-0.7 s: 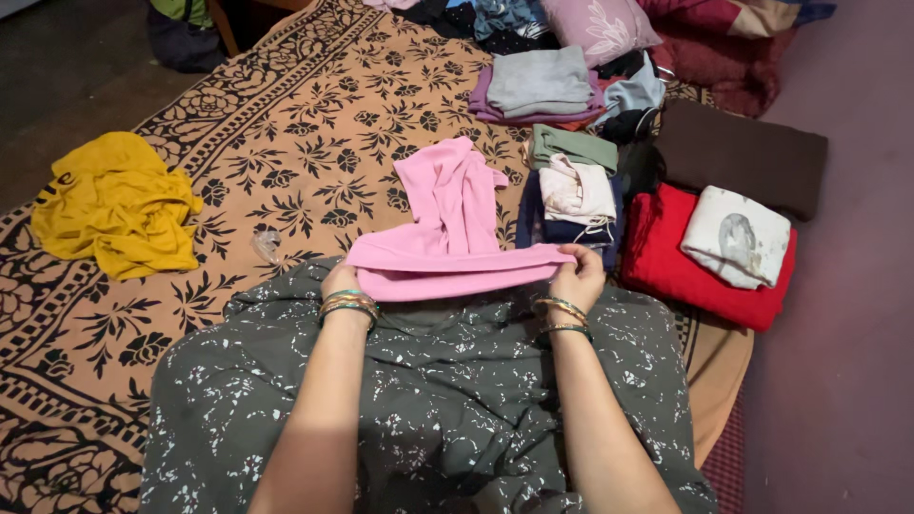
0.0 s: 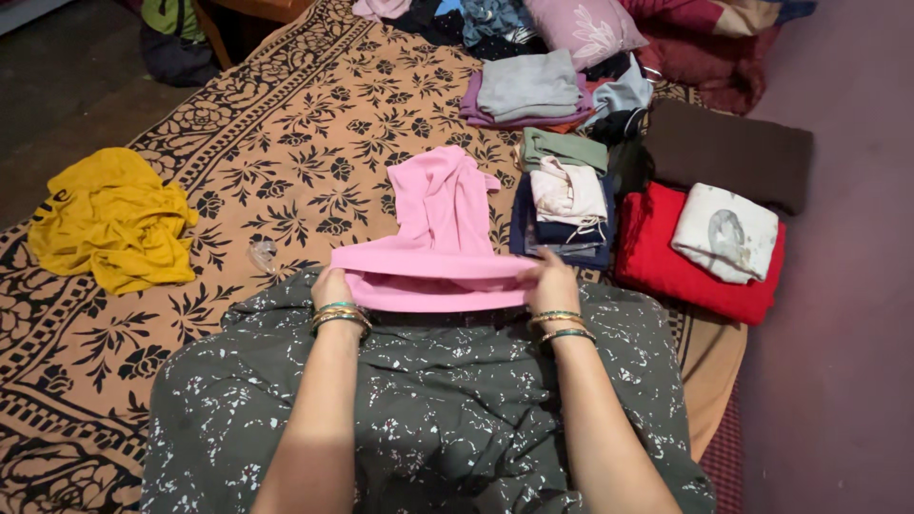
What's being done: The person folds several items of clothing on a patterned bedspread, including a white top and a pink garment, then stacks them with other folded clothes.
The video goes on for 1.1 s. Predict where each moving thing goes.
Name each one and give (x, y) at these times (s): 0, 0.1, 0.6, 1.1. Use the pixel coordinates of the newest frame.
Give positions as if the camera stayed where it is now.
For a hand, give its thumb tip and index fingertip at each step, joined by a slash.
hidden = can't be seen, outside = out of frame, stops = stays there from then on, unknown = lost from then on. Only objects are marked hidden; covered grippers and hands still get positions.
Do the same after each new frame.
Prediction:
pink garment: (440, 240) (441, 243) (448, 288) (416, 132)
left hand: (342, 260)/(351, 255) (350, 257)/(361, 257) (391, 269)/(403, 272) (298, 60)/(303, 57)
right hand: (534, 284)/(524, 274) (531, 287)/(520, 273) (532, 296)/(523, 299) (485, 84)/(492, 39)

